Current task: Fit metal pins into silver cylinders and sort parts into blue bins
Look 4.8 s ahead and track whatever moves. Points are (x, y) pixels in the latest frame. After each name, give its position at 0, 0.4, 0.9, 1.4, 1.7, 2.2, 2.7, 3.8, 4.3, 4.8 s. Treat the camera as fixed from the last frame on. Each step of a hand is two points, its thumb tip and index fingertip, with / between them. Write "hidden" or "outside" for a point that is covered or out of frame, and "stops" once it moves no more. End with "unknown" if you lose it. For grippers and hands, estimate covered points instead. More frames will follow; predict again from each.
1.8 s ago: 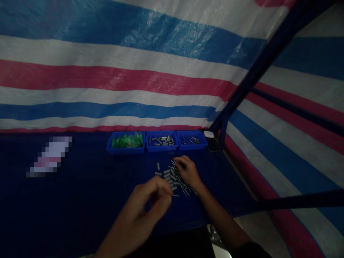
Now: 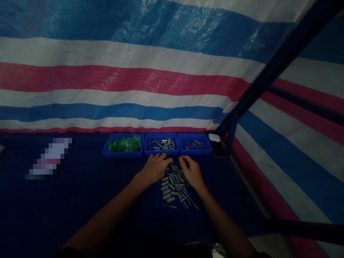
thin metal pin: hidden (167, 166) (187, 147) hidden hidden hidden hidden hidden hidden hidden
silver cylinder: hidden hidden hidden hidden hidden hidden hidden (160, 173) (160, 172) (168, 141)
left hand: (168, 168)/(172, 164) (163, 162)/(162, 167) (165, 164)/(167, 168) (164, 165)/(164, 167) (164, 165)/(167, 169) (175, 171)/(172, 171) (166, 162)/(167, 165) (157, 176)/(159, 173) (156, 169)/(158, 176) (155, 190)/(158, 181)
right hand: (181, 159)/(178, 160) (179, 162)/(176, 160) (189, 151)/(189, 152) (174, 164)/(173, 161) (174, 164)/(175, 166) (191, 155)/(186, 154) (176, 164)/(175, 159) (179, 167)/(174, 162) (164, 175)/(162, 171) (165, 151)/(167, 142)

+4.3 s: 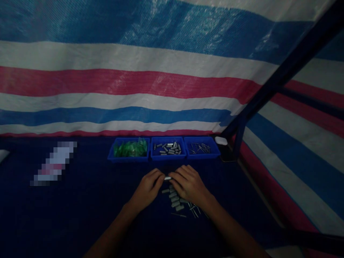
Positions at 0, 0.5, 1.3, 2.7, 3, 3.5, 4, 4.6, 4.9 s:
silver cylinder: (168, 178) (175, 145) hidden hidden hidden hidden hidden hidden hidden
silver cylinder: (166, 191) (165, 194) (170, 161) hidden hidden hidden hidden hidden hidden
silver cylinder: hidden hidden hidden hidden hidden (173, 185) (168, 184) (168, 156) hidden
left hand: (164, 176)/(165, 183) (163, 198)/(165, 188) (169, 193)/(169, 188) (166, 177)/(166, 177) (159, 169)/(160, 179) (171, 186)/(173, 185) (165, 183)/(166, 186) (167, 180)/(173, 177) (170, 188)/(174, 186)
right hand: (172, 182)/(170, 178) (173, 157)/(174, 147) (172, 164)/(170, 159) (170, 176)/(166, 171) (165, 175)/(160, 175) (179, 151)/(177, 151) (174, 174)/(172, 171) (169, 159)/(169, 157) (156, 149)/(157, 147)

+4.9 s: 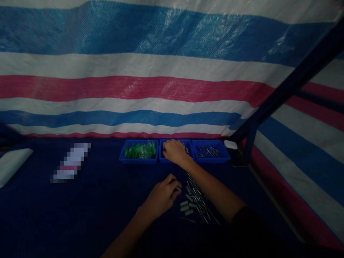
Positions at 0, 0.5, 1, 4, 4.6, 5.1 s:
right hand: (164, 151)/(165, 150) (167, 154)/(165, 155) (168, 154)/(167, 155) (195, 199)/(193, 189) (187, 194)/(186, 193) (186, 184)/(182, 182)

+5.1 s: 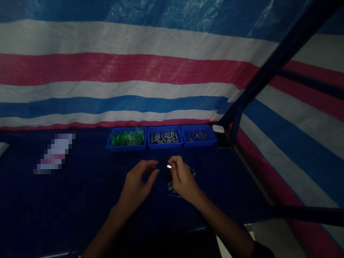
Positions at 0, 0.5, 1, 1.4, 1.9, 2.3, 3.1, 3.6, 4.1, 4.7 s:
silver cylinder: (169, 166) (165, 160) (160, 128) hidden hidden hidden hidden hidden hidden hidden
silver cylinder: hidden hidden hidden (166, 171) (163, 165) (160, 160) hidden hidden hidden hidden
silver cylinder: hidden hidden hidden (164, 173) (164, 173) (164, 173) (155, 160) hidden hidden hidden
left hand: (156, 173)/(157, 167) (163, 162)/(165, 160) (170, 183)/(171, 175) (164, 170)/(169, 169) (162, 166)/(164, 167) (155, 157)/(157, 165) (151, 156)/(152, 164) (171, 178)/(180, 171) (168, 158)/(167, 157) (157, 160)/(163, 161)
right hand: (172, 165)/(168, 164) (167, 158)/(166, 155) (168, 135)/(167, 126) (183, 148)/(178, 150) (165, 161)/(161, 161) (161, 161)/(161, 161) (158, 163)/(157, 162) (172, 140)/(172, 132) (174, 151)/(171, 150) (172, 140)/(172, 136)

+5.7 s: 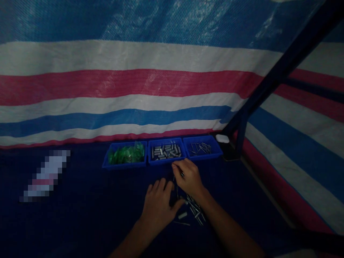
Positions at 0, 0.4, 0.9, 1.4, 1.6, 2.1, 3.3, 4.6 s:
left hand: (179, 199)/(171, 192) (165, 183)/(167, 186) (166, 176)/(162, 177) (170, 177)/(169, 178) (166, 174)/(166, 179) (175, 184)/(179, 180) (181, 180)/(183, 177) (183, 173)/(184, 169)
right hand: (175, 166)/(172, 168) (168, 181)/(166, 174) (193, 160)/(191, 160) (180, 172)/(177, 163) (175, 180)/(172, 180) (204, 146)/(206, 142) (208, 155)/(211, 149) (201, 155)/(205, 146)

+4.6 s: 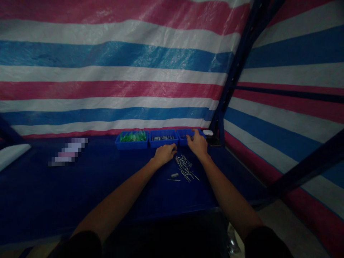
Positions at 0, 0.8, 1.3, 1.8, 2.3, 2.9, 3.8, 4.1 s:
silver cylinder: hidden hidden (172, 160) (172, 133) hidden hidden hidden hidden
silver cylinder: (175, 175) (175, 175) (175, 175) (175, 175) (172, 169) (159, 148) hidden hidden
thin metal pin: (174, 180) (174, 180) (174, 180) (174, 180) (174, 180) (174, 180) (166, 149) (159, 149)
left hand: (176, 152)/(176, 150) (163, 146)/(166, 146) (169, 159)/(169, 159) (169, 151)/(166, 159) (171, 170)/(174, 163) (159, 141)/(161, 151) (166, 149)/(166, 151) (161, 143)/(161, 142)
right hand: (188, 135)/(191, 130) (171, 143)/(171, 146) (171, 145)/(171, 143) (173, 135)/(171, 134) (165, 141)/(165, 139) (162, 150)/(159, 147) (171, 140)/(169, 139) (162, 151)/(161, 151)

